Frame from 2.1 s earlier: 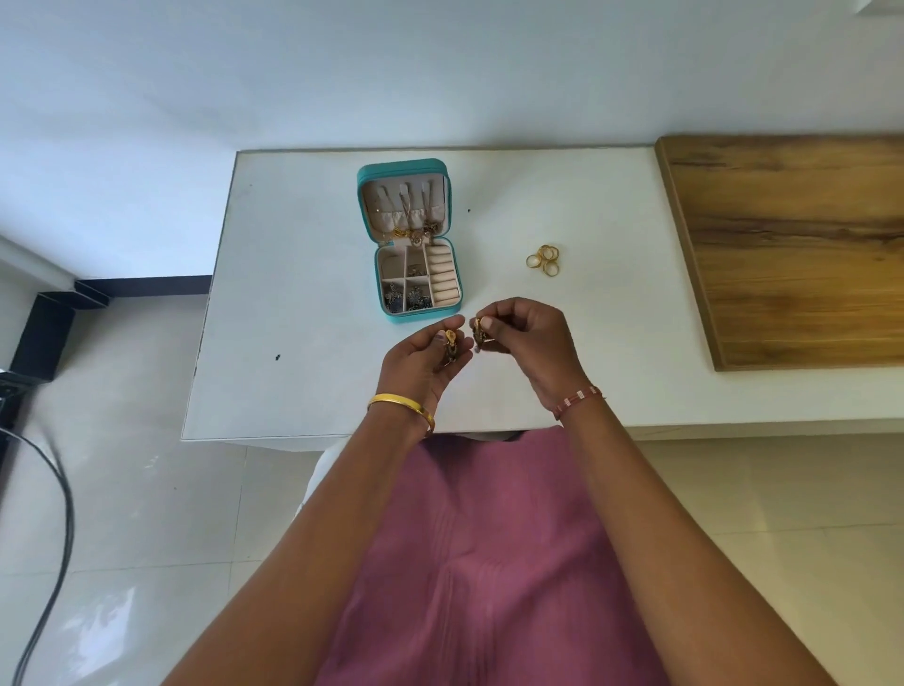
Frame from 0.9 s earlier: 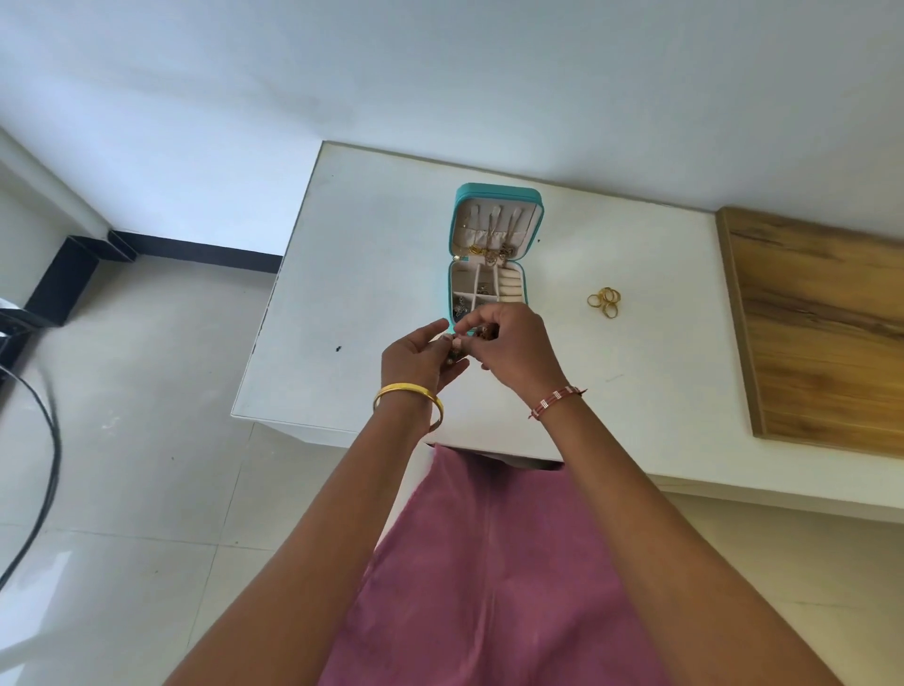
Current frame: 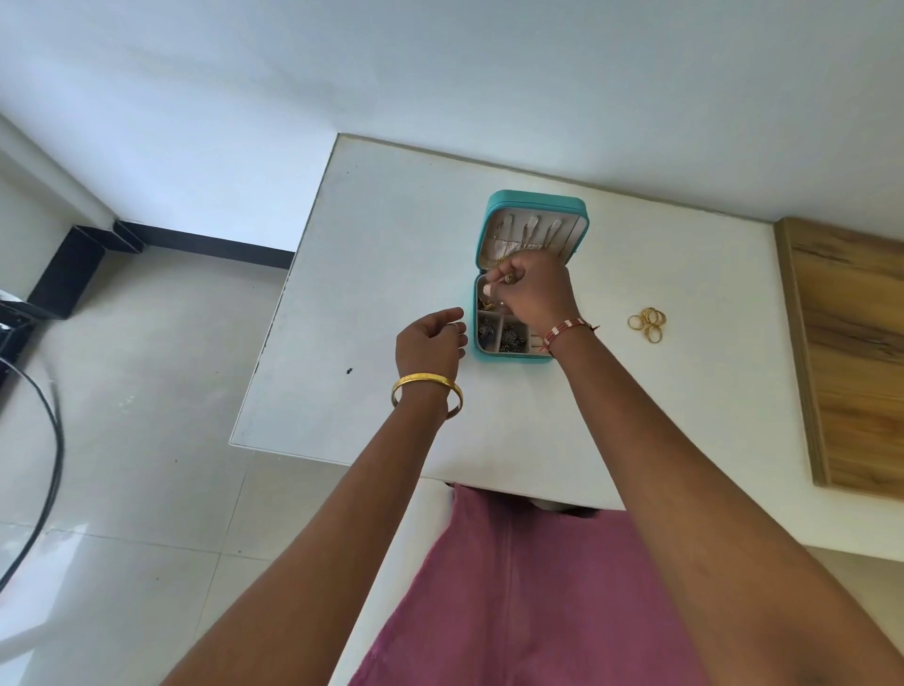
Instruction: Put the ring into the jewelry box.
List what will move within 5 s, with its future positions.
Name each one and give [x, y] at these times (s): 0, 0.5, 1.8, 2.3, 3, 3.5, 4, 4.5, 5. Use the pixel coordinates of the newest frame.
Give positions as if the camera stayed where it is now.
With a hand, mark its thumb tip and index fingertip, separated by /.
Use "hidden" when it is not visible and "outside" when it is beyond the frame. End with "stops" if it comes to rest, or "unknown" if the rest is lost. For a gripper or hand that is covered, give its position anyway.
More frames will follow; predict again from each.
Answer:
gold earrings: [489, 297] [509, 314] stops
gold ring: [657, 318] [657, 318] [657, 318] [644, 359] [624, 424] [619, 442] [599, 436] [588, 437] [620, 415]
left hand: [450, 331]/[459, 315] [466, 330]/[466, 315] [594, 358]/[608, 344] [621, 407]/[639, 397] [579, 436]/[586, 422] [608, 444]/[604, 433] [591, 438]/[587, 423] [568, 434]/[569, 423] [562, 413]/[559, 408]
right hand: [488, 287]/[488, 283] [535, 276]/[517, 271] [673, 338]/[678, 320] [628, 380]/[615, 356] [629, 423]/[620, 415] [623, 437]/[623, 425] [610, 439]/[606, 429] [588, 443]/[596, 427] [621, 410]/[620, 396]

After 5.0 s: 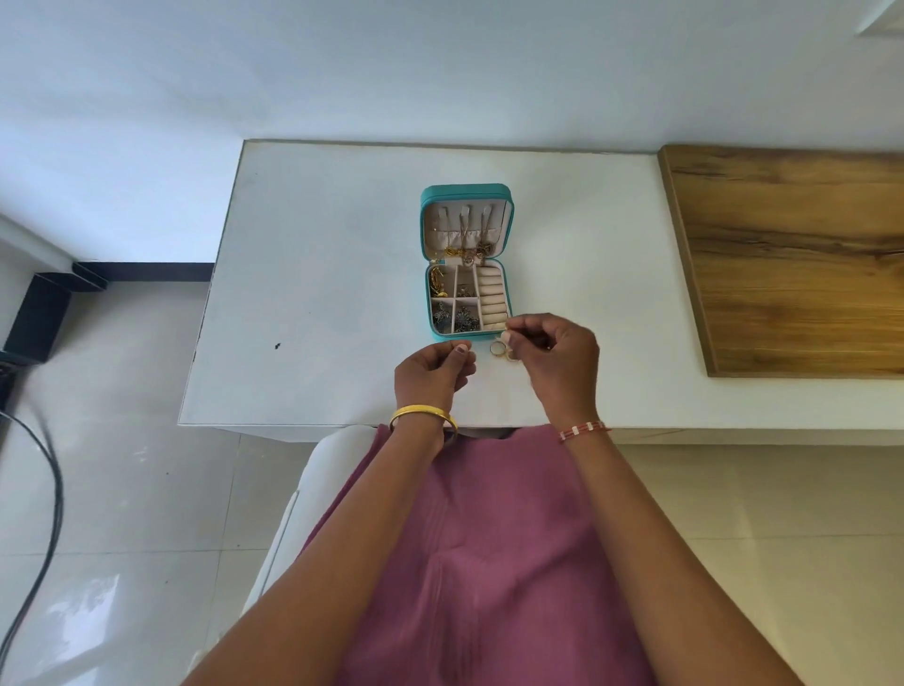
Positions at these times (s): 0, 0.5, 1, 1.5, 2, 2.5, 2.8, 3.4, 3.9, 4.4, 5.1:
gold ring: [506, 337] [496, 319] stops
gold ring: [515, 353] [515, 353] [515, 353] [515, 353] [513, 350] [500, 361] [503, 358] [482, 368] [482, 380] [469, 347] [458, 329]
gold ring: [530, 382] [530, 382] [530, 382] [530, 382] [530, 382] [530, 382] [528, 382] [524, 384] [513, 372] [512, 313] [490, 298]
left hand: [463, 347]/[464, 344] [433, 336]/[426, 324] [434, 348]/[428, 328] [432, 354]/[428, 339] [455, 371]/[466, 359] [488, 361]/[490, 351] [496, 365]/[498, 354] [469, 370]/[476, 363] [472, 383]/[478, 378] [453, 350]/[459, 343] [445, 332]/[451, 324]
right hand: [509, 333]/[507, 321] [508, 317]/[497, 314] [502, 331]/[493, 320] [551, 333]/[538, 320] [521, 353]/[517, 335] [504, 361]/[504, 352] [511, 355]/[505, 349] [523, 371]/[520, 356] [516, 373]/[512, 368] [516, 313]/[508, 303] [503, 311]/[499, 308]

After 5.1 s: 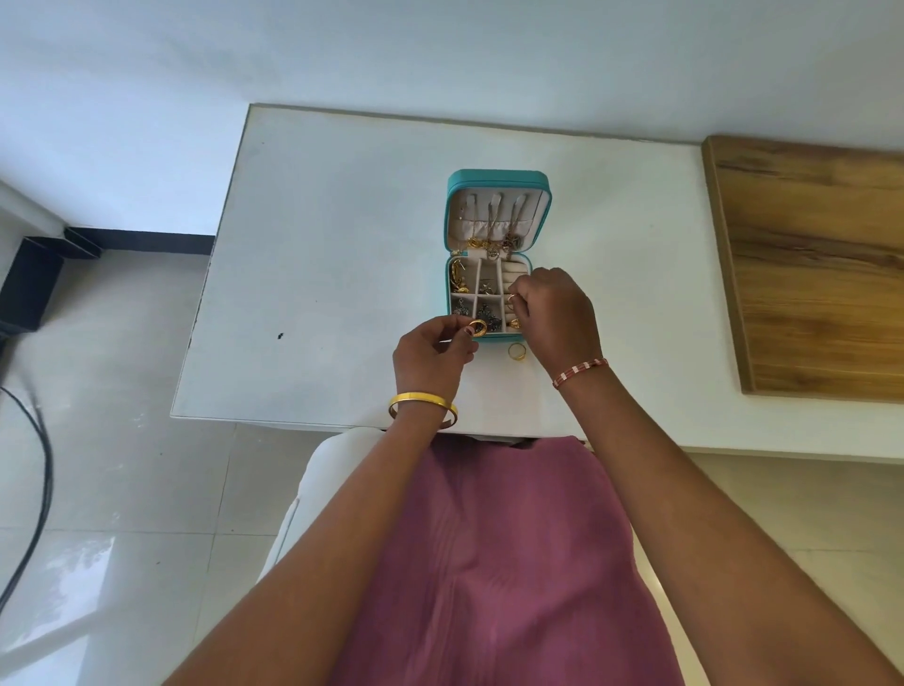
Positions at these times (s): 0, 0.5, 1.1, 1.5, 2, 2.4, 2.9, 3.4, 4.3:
gold ring: [477, 328] [475, 327] [474, 326] [474, 327] [474, 326] [479, 327] [496, 307] [500, 308] [511, 292]
left hand: [463, 331]/[470, 323] [466, 332]/[469, 320] [461, 329]/[463, 319] [461, 330]/[463, 319] [461, 330]/[463, 319] [468, 334]/[468, 321] [486, 317]/[482, 302] [489, 317]/[486, 300] [442, 348]/[444, 329]
right hand: [527, 311]/[523, 308] [529, 310]/[519, 303] [545, 344]/[527, 334] [541, 344]/[526, 335] [541, 321]/[522, 304] [485, 328]/[481, 309] [501, 317]/[500, 294] [507, 313]/[509, 290] [526, 282]/[513, 278]

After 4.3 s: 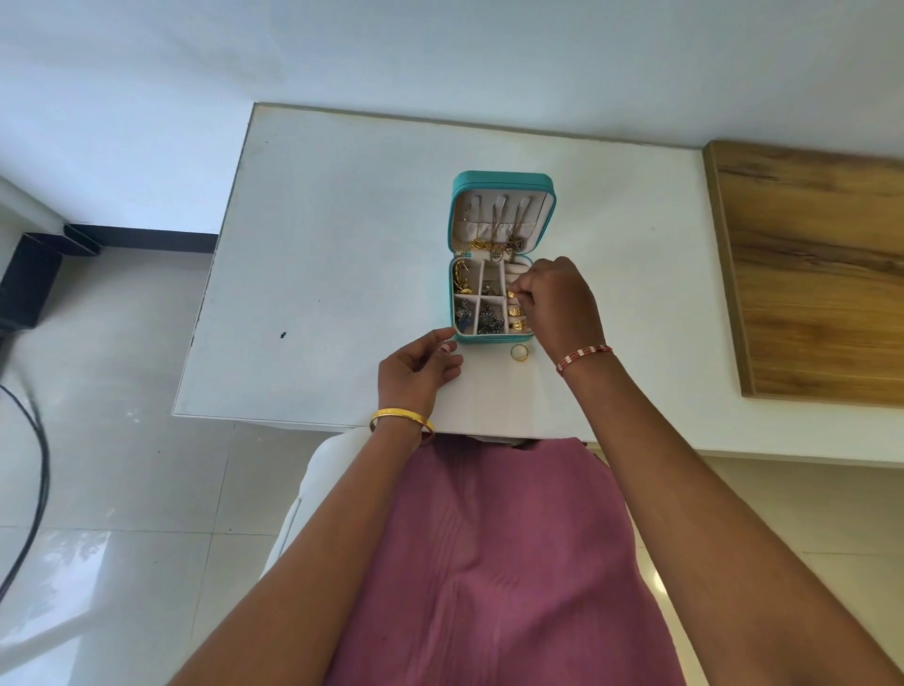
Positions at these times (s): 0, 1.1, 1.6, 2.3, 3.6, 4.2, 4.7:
gold ring: [514, 294] [532, 310] stops
gold ring: [520, 352] [520, 352] [519, 357] [470, 360] [519, 296] [526, 298] [525, 302]
left hand: [444, 349]/[446, 330] [445, 348]/[446, 334] [451, 363]/[459, 350] [456, 360]/[460, 356] [449, 357]/[454, 325] stops
right hand: [528, 284]/[516, 280] [542, 332]/[540, 334] [515, 360]/[508, 358] [470, 361]/[468, 349] [537, 299]/[520, 293] [554, 337]/[533, 328] [551, 318]/[525, 294]

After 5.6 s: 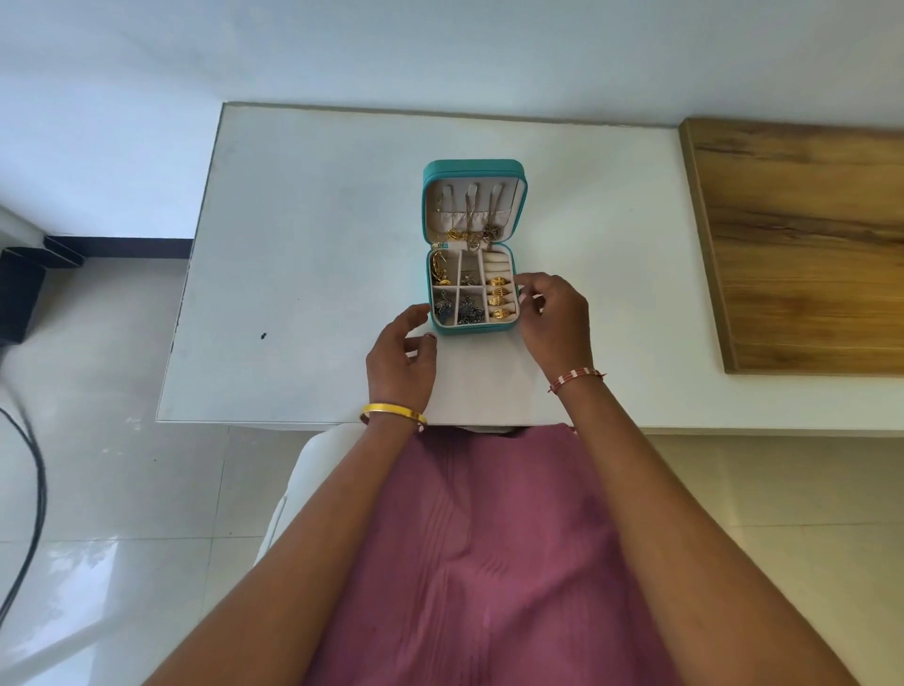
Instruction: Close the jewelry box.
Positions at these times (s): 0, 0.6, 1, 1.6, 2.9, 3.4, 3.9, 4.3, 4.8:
teal jewelry box: [473, 248] [460, 257] [457, 257] [456, 253] [453, 298] [453, 298] [450, 288] stops
left hand: [425, 337]/[425, 307] [408, 308]/[414, 283] [402, 325]/[408, 298] [409, 253]/[412, 216] [391, 300]/[407, 299] [401, 314]/[404, 302] [391, 271]/[410, 253] [391, 260]/[429, 237] [400, 261]/[413, 253]
right hand: [532, 293]/[516, 275] [509, 290]/[498, 268] [515, 236]/[522, 205] [511, 176]/[499, 188] [497, 325]/[495, 298] [475, 329]/[487, 304] [471, 314]/[491, 270] stops

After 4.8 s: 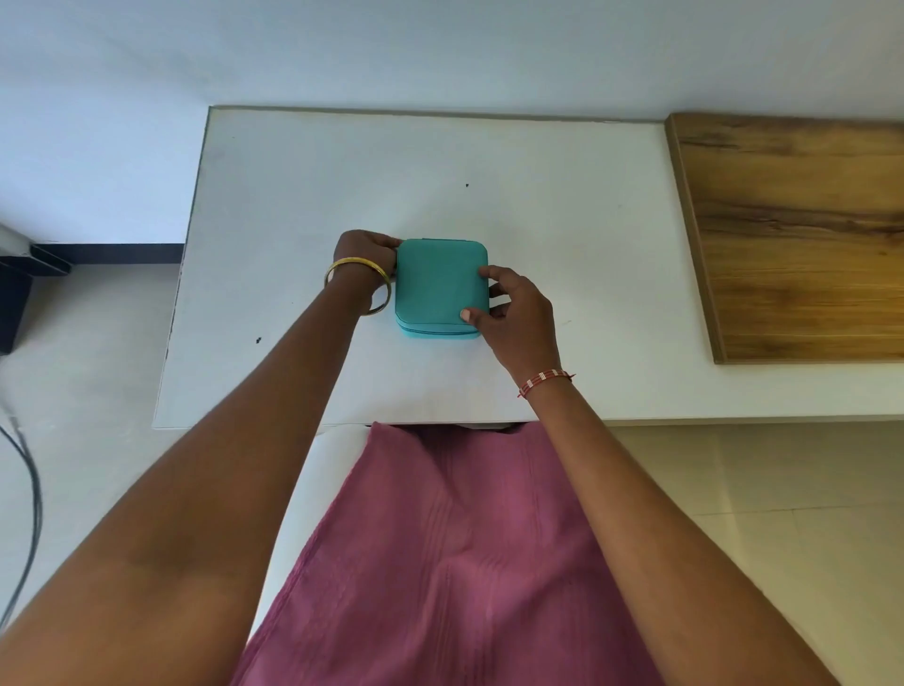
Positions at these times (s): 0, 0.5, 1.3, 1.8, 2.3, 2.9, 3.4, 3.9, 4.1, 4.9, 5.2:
left hand: [392, 262]/[405, 254] [398, 260]/[408, 257] [402, 255]/[406, 255] [370, 252]/[387, 260] [382, 266]/[387, 262] [360, 304]/[373, 298] [370, 306]/[377, 308] [377, 313]/[383, 316] [397, 338]/[401, 328] [392, 336]/[394, 329] [387, 340]/[392, 332]
right hand: [464, 312]/[482, 267] [463, 312]/[481, 268] [463, 314]/[480, 269] [460, 315]/[473, 268] [442, 329]/[473, 266] [451, 336]/[472, 271] [411, 357]/[468, 263] [425, 343]/[475, 255] [421, 341]/[475, 253] [414, 339]/[464, 251] [431, 332]/[465, 251]

